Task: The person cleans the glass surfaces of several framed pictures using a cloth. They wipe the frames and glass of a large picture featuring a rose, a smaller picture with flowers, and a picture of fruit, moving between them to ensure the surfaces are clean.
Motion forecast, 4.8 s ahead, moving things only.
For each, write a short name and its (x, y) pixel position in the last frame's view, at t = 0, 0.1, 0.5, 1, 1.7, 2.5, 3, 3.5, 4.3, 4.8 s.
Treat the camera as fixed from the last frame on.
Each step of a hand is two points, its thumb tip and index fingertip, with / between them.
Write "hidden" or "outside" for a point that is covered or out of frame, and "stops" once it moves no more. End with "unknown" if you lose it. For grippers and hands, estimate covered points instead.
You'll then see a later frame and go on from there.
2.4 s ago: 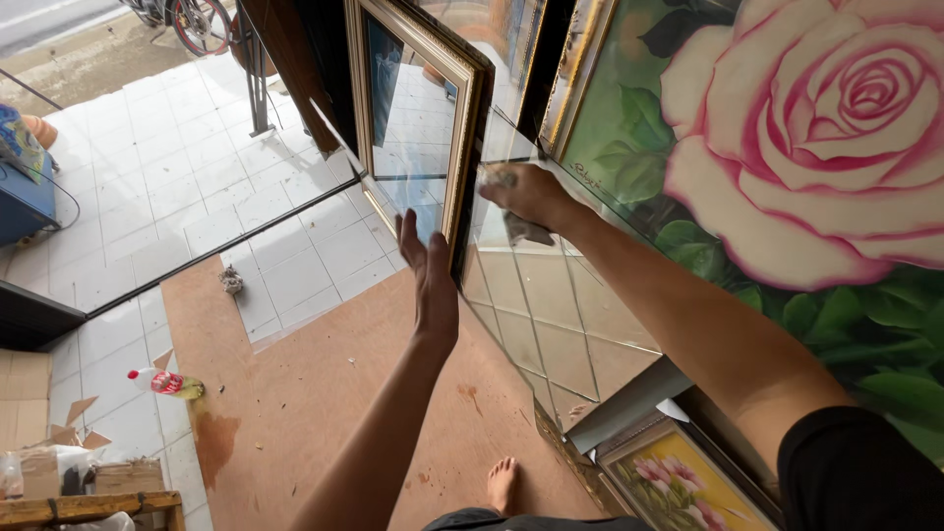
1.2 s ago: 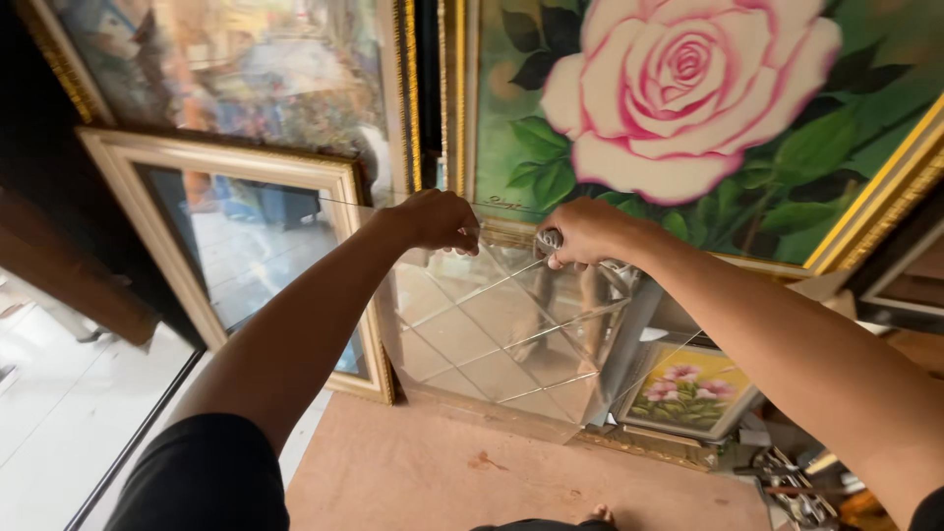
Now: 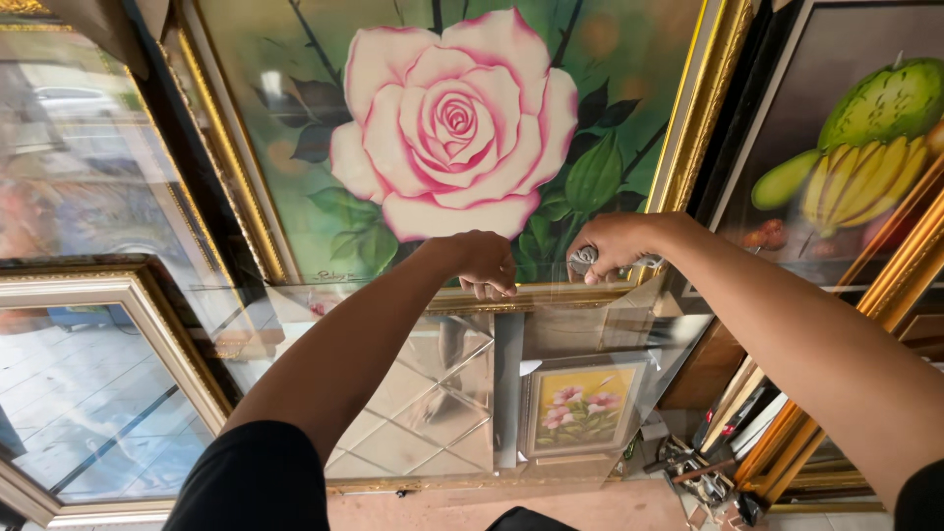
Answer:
clear glass sheet: (475, 376) (479, 364) (469, 338) (465, 330) (446, 339) stops
grey cleaning cloth: (586, 257) (591, 250) (570, 217) (564, 195) (370, 379) (323, 466) (331, 469) (333, 476) (340, 491) (334, 490)
left hand: (517, 306)/(511, 303) (525, 297)/(519, 296) (501, 242)/(495, 239) (496, 237)/(488, 204) (281, 375)/(278, 355) (305, 478)/(308, 475) (306, 481)/(310, 474) (310, 485)/(315, 474) (310, 495)/(319, 491) (304, 502)/(318, 488)
right hand: (582, 298)/(577, 288) (587, 291)/(580, 281) (572, 248)/(566, 240) (577, 208)/(551, 198) (356, 381)/(352, 362) (323, 476)/(316, 467) (333, 476)/(328, 470) (335, 484)/(331, 476) (341, 506)/(330, 494) (332, 509)/(313, 483)

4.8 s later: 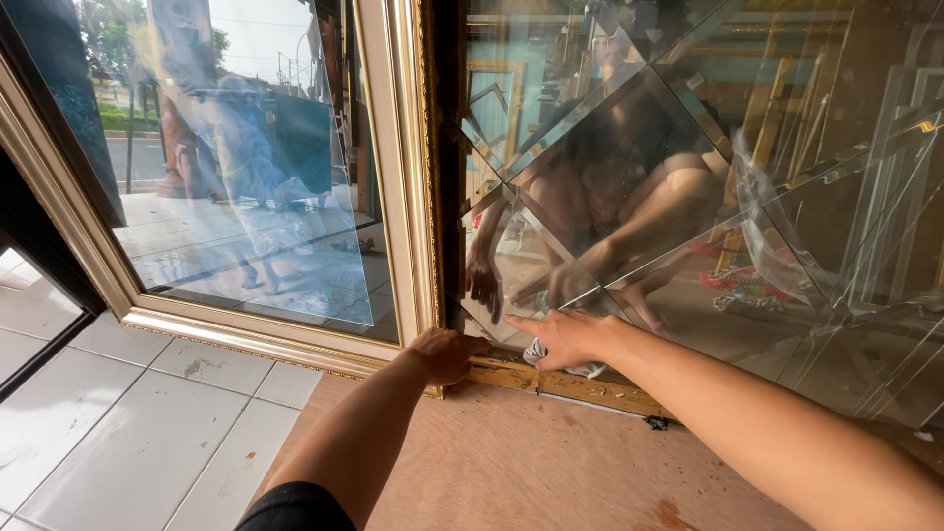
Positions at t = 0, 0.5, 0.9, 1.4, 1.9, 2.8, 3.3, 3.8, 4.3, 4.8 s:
grey cleaning cloth: (540, 353) (543, 357) (548, 361) (551, 361) (528, 336) hidden hidden hidden hidden hidden
left hand: (470, 369)/(494, 357) (491, 333)/(485, 296) (504, 341)/(483, 302) (490, 330)/(476, 305) (502, 349)/(480, 311) (483, 328)/(479, 312) (489, 326)/(480, 306) (491, 333)/(477, 310) (497, 313)/(472, 302) (485, 337)/(479, 323)
right hand: (535, 383)/(500, 332) (541, 386)/(509, 340) (545, 387)/(525, 354) (555, 388)/(522, 349) (524, 337)/(507, 330) (478, 288)/(491, 301) (471, 284)/(490, 302) (473, 304)/(496, 306) (468, 285)/(484, 304) (477, 292)/(488, 304)

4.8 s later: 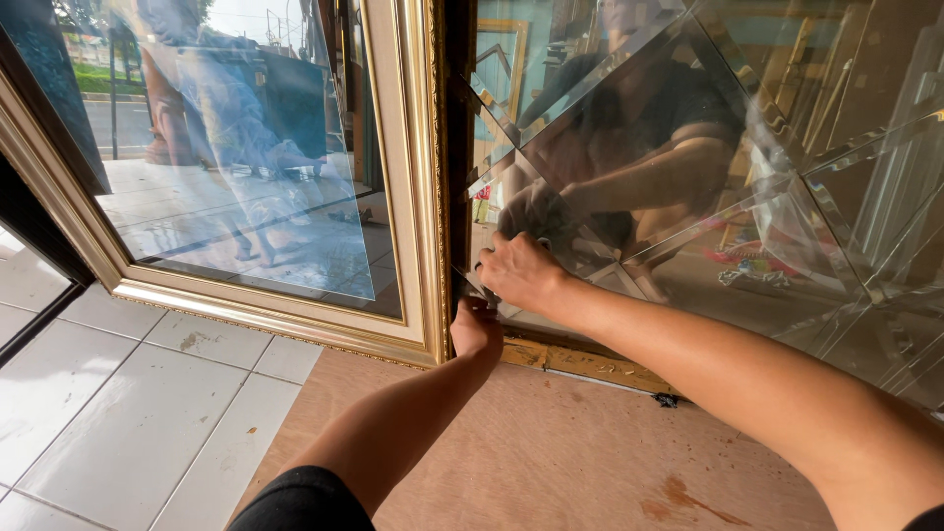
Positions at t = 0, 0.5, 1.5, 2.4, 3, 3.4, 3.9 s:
grey cleaning cloth: hidden hidden (487, 295) (531, 294) (560, 368) (576, 375) (576, 376)
left hand: (496, 314)/(489, 299) (495, 338)/(488, 315) (499, 321)/(492, 310) (501, 317)/(503, 300) (517, 342)/(512, 330) (489, 334)/(510, 293) (485, 332)/(514, 290)
right hand: (489, 267)/(500, 280) (475, 271)/(488, 283) (492, 304)/(481, 285) (516, 256)/(501, 260) (534, 350)/(504, 319) (554, 363)/(523, 312) (557, 361)/(529, 315)

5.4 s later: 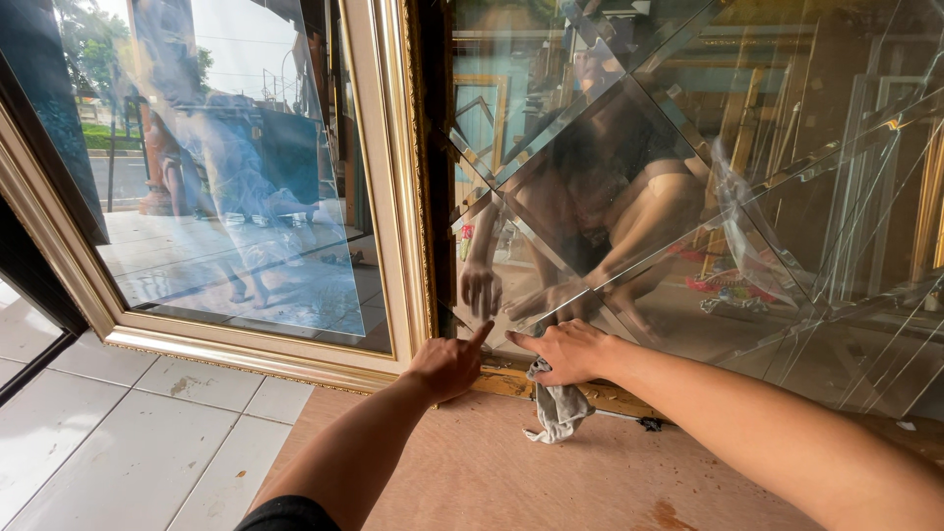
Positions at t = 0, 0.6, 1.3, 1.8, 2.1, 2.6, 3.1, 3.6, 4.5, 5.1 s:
left hand: (477, 366)/(491, 327) (504, 357)/(498, 333) (503, 351)/(500, 329) (501, 361)/(499, 328) (478, 368)/(487, 372) (465, 397)/(469, 397) (462, 401)/(466, 400) stops
right hand: (538, 389)/(510, 346) (537, 392)/(505, 347) (538, 395)/(505, 349) (536, 393)/(501, 349) (533, 388)/(497, 341) stops

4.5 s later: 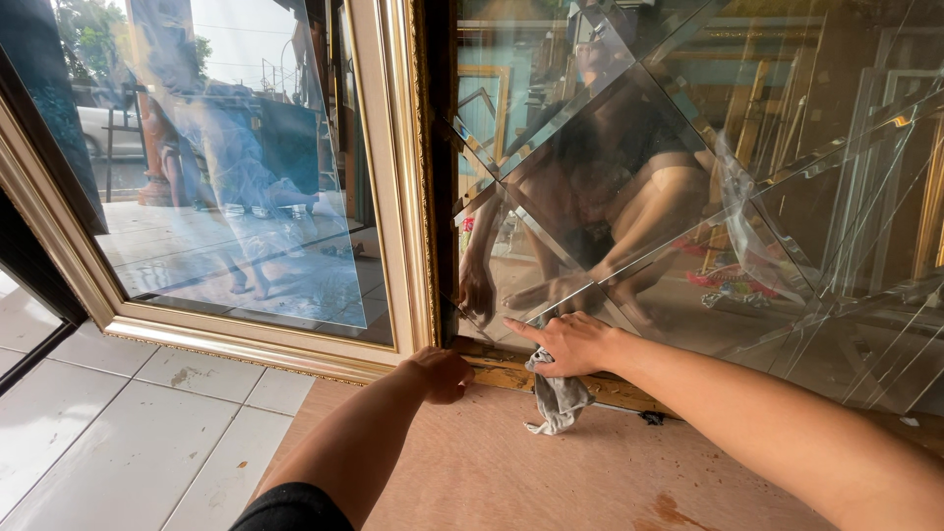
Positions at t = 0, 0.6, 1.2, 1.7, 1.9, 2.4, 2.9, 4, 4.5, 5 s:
grey cleaning cloth: (558, 398) (559, 399) (558, 398) (555, 398) (565, 408) (565, 411) (564, 412) (502, 432) (627, 445) (893, 319)
left hand: (464, 397)/(467, 397) (463, 399)/(466, 399) (465, 398)/(469, 396) (478, 384)/(488, 376) (495, 384)/(488, 382) (512, 393)/(480, 392) (510, 389)/(507, 379) (565, 425)/(544, 410) (662, 467)/(659, 476) outside/(906, 369)
right hand: (536, 379)/(499, 329) (537, 382)/(501, 332) (534, 381)/(501, 333) (534, 384)/(503, 340) (540, 394)/(506, 346) (539, 401)/(504, 354) (539, 403)/(504, 357) (517, 363)/(542, 390) (746, 527)/outside (910, 411)/(901, 430)

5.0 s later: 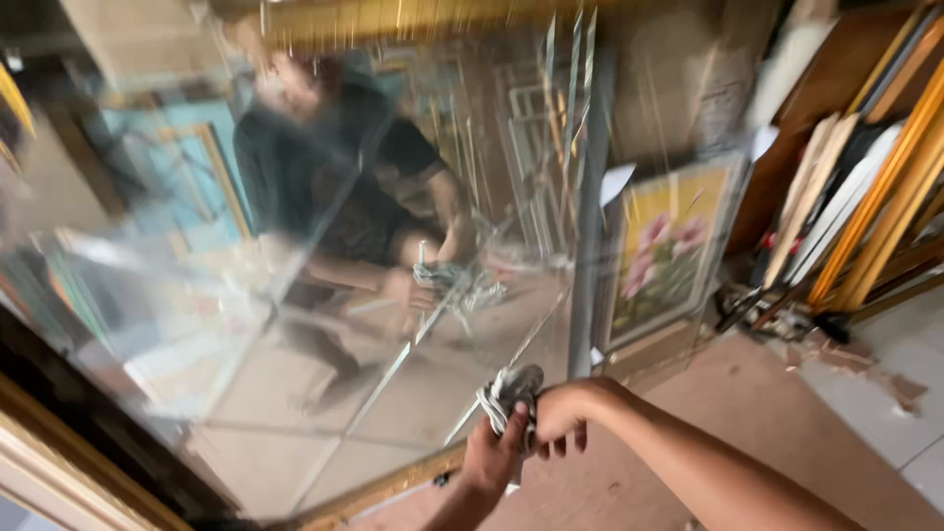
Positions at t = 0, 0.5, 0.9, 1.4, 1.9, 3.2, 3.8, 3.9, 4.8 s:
clear glass sheet: (428, 251) (428, 251) (428, 251) outside outside outside outside outside outside
grey cleaning cloth: (510, 401) (687, 177) outside outside outside outside outside outside outside
left hand: (528, 407)/(529, 426) (691, 52)/(611, 189) outside outside outside outside outside outside outside
right hand: (535, 459)/(539, 464) (800, 122)/(794, 140) outside outside outside outside outside outside outside

